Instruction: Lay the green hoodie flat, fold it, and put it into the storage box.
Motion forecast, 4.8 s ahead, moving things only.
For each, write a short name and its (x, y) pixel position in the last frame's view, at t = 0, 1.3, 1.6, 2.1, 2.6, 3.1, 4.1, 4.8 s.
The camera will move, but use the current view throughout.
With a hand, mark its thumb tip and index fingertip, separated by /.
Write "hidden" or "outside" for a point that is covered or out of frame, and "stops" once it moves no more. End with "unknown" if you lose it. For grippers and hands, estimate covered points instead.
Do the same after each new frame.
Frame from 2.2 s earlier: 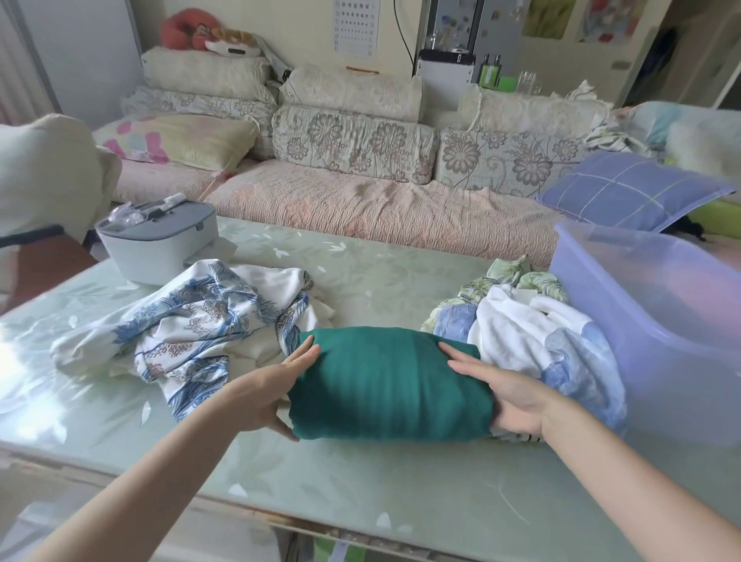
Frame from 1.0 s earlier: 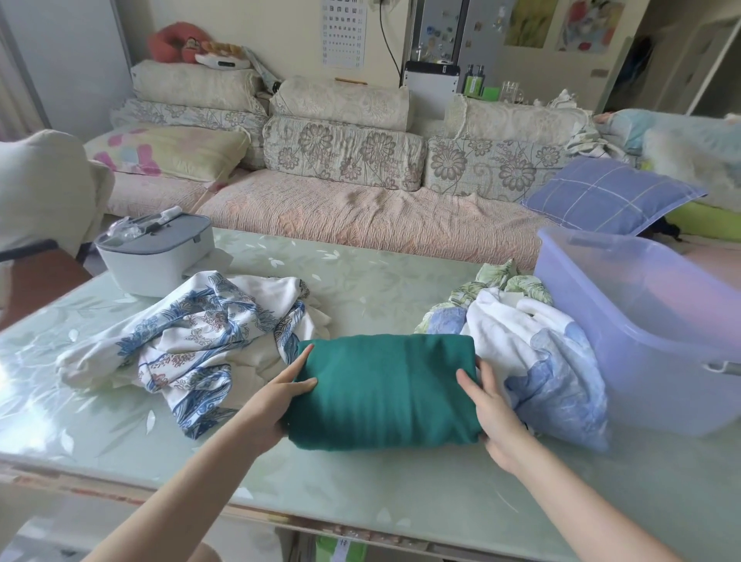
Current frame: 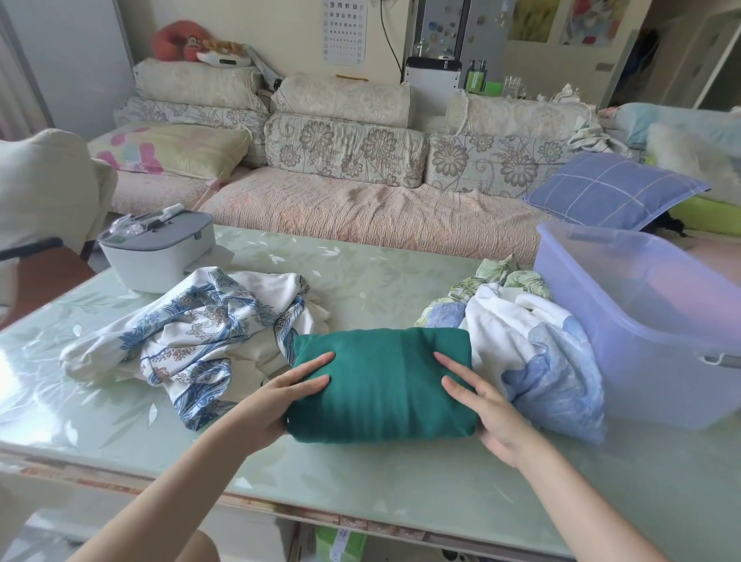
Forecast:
green hoodie: (381, 385) (473, 217) (579, 173) (636, 233) (606, 272) (597, 291) stops
left hand: (332, 381)/(338, 355) (436, 214)/(435, 193) (544, 170)/(536, 149) (612, 225)/(603, 207) (582, 270)/(577, 251) (573, 293)/(567, 264) (589, 313)/(580, 264) (583, 314)/(586, 267)
right hand: (438, 378)/(432, 353) (515, 228)/(507, 197) (633, 182)/(619, 149) (685, 246)/(671, 211) (641, 294)/(631, 251) (645, 321)/(621, 274) (620, 318)/(619, 256) (623, 319)/(616, 269)

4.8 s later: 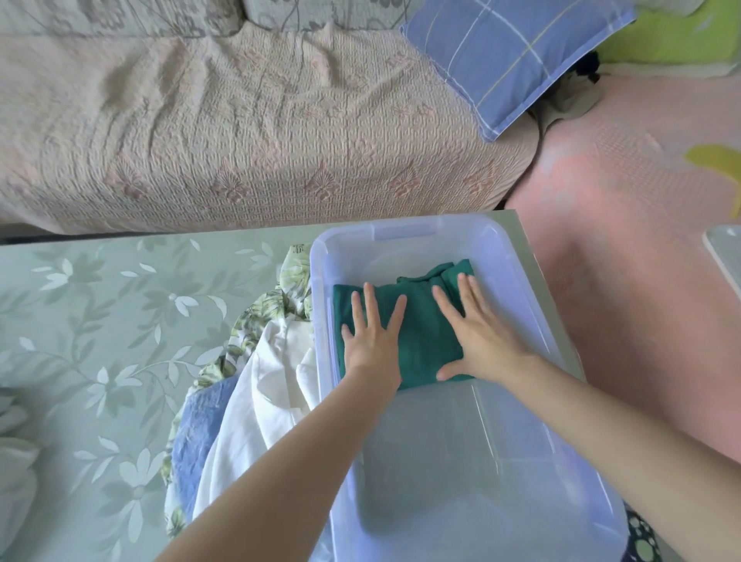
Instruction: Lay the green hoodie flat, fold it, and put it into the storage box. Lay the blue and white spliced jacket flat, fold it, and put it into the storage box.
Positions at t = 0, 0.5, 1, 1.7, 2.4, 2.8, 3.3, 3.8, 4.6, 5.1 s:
green hoodie: (415, 327) (410, 328) (446, 347) stops
blue and white spliced jacket: (257, 411) (257, 411) (257, 411) (248, 476) outside outside outside outside outside outside
left hand: (389, 368)/(399, 290) (377, 341)/(391, 288) (167, 433)/(189, 399) (189, 436)/(176, 443) outside outside outside outside outside outside
right hand: (434, 374)/(442, 282) (428, 369)/(448, 293) (178, 397)/(177, 345) (224, 406)/(230, 394) outside outside/(109, 557) outside outside (146, 534)/(134, 501) outside/(165, 532)

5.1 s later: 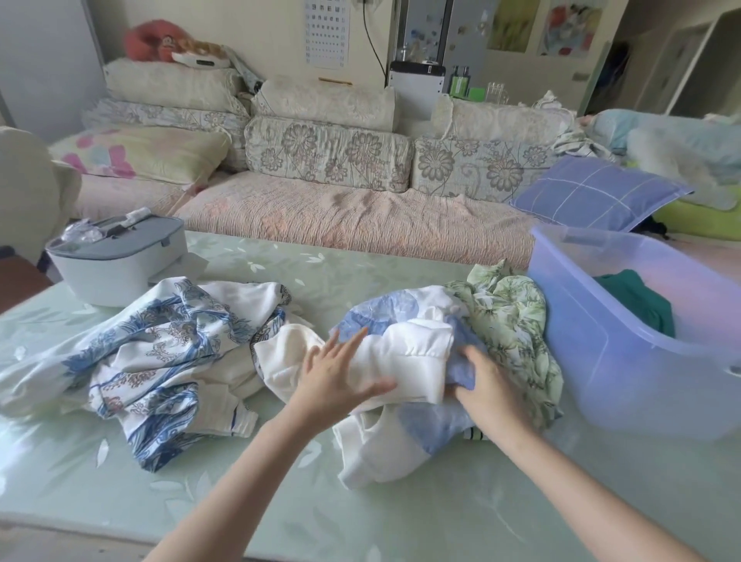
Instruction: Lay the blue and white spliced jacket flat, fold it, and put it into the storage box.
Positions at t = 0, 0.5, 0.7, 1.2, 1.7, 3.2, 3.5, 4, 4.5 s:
blue and white spliced jacket: (399, 377) (402, 369) (406, 392) (392, 403) (391, 413) (390, 405) (396, 400) (383, 399) (397, 402)
left hand: (398, 380)/(367, 325) (269, 339)/(273, 330) (264, 363)/(292, 326) (331, 399)/(346, 367) (362, 385)/(365, 377) (367, 339)/(367, 310) (288, 325)/(298, 331) (366, 367)/(367, 350) (348, 358)/(336, 355)
right hand: (458, 385)/(451, 350) (520, 387)/(485, 370) (510, 393)/(490, 359) (453, 430)/(468, 440) (408, 361)/(413, 337) (436, 372)/(435, 347) (449, 357)/(453, 333) (422, 392)/(420, 360) (448, 366)/(449, 333)

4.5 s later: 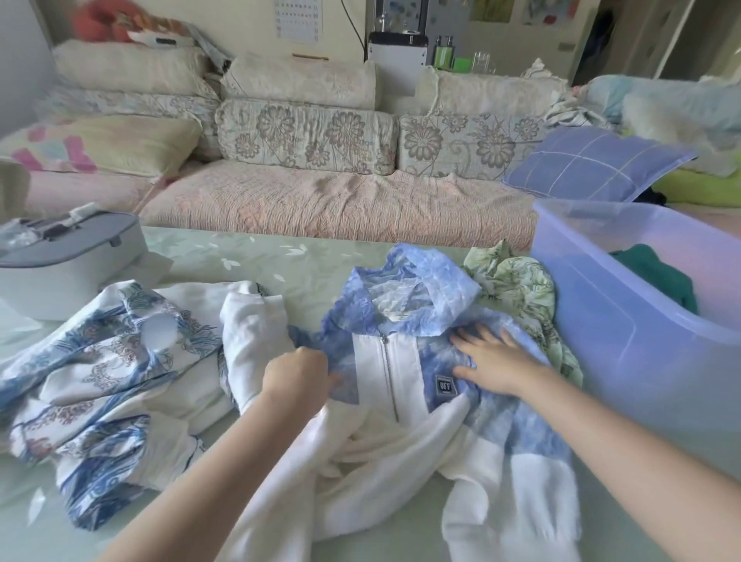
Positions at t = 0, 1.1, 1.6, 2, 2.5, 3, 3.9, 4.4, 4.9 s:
blue and white spliced jacket: (394, 411) (409, 407) (411, 421) (431, 455) (434, 477) (431, 476) (425, 481) (400, 417) (388, 372)
left hand: (334, 365)/(320, 362) (378, 510)/(370, 411) (336, 440)/(327, 402) (272, 445)/(311, 397) outside/(381, 489) outside (361, 531)/(336, 451) (336, 418)/(306, 377) (329, 368)/(306, 337)
right hand: (449, 365)/(449, 327) (454, 501)/(439, 465) (473, 491)/(476, 490) (585, 549)/(552, 531) outside/(552, 528) outside (513, 522)/(511, 446) (470, 417)/(478, 369) (459, 369)/(458, 332)

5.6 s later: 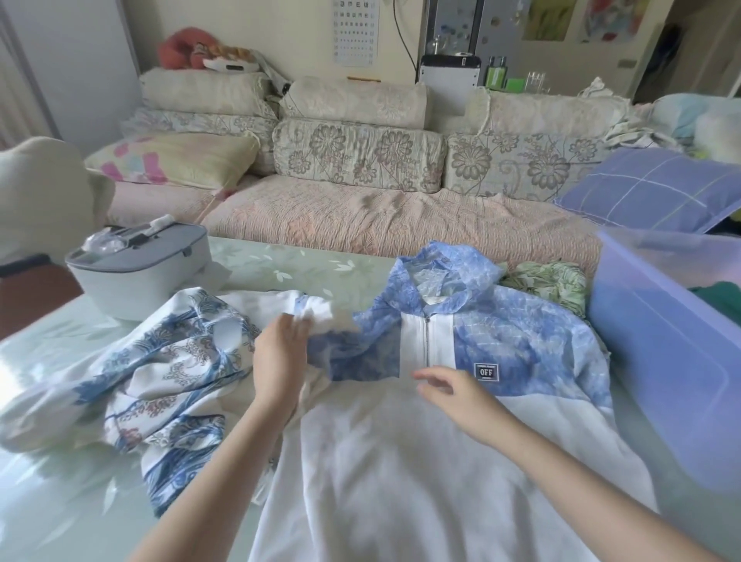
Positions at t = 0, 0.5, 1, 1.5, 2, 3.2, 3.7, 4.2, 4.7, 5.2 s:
blue and white spliced jacket: (434, 400) (420, 394) (397, 385) (370, 374) (385, 392) (396, 397) (413, 398) (423, 393) (420, 396) (425, 399)
left hand: (299, 320)/(300, 337) (214, 311)/(182, 321) (153, 350)/(154, 303) (127, 349)/(133, 295) (278, 351)/(277, 320) (290, 342)/(278, 310) (416, 400)/(399, 391) (434, 420)/(412, 385) (408, 391)/(376, 348) (473, 421)/(463, 376)
right hand: (415, 386)/(408, 375) (248, 369)/(248, 345) (262, 290)/(265, 276) (226, 270)/(224, 259) (314, 339)/(322, 312) (417, 331)/(407, 313) (496, 314)/(517, 283) (528, 286)/(533, 274) (446, 365)/(448, 328) (604, 363)/(595, 337)

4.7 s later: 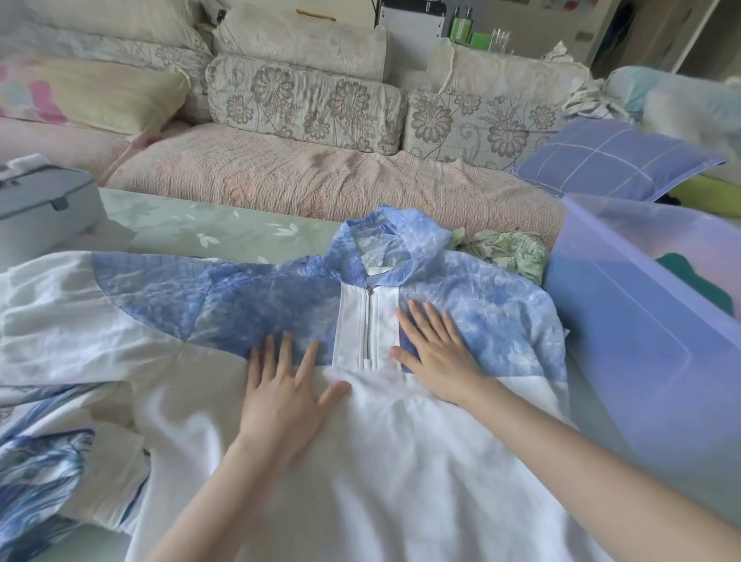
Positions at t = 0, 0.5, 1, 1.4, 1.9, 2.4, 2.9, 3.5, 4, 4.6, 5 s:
blue and white spliced jacket: (365, 382) (371, 386) (376, 390) (380, 391) (376, 391) (373, 394) (370, 387) (366, 383) (364, 380) (343, 379) (350, 364)
left hand: (348, 381)/(316, 327) (424, 417)/(415, 357) (452, 428)/(422, 371) (475, 446)/(454, 377) (489, 451)/(465, 378) (476, 437)/(453, 366) (443, 402)/(434, 347) (434, 399)/(397, 338) (427, 402)/(394, 370) unknown
right hand: (396, 346)/(400, 302) (565, 340)/(557, 312) (581, 342)/(596, 339) (618, 341)/(601, 329) (524, 399)/(521, 404) (502, 426)/(502, 400) (502, 325)/(496, 313) (495, 278)/(500, 267) (389, 214)/(426, 209) (341, 244)/(381, 239) (371, 193)/(373, 198)

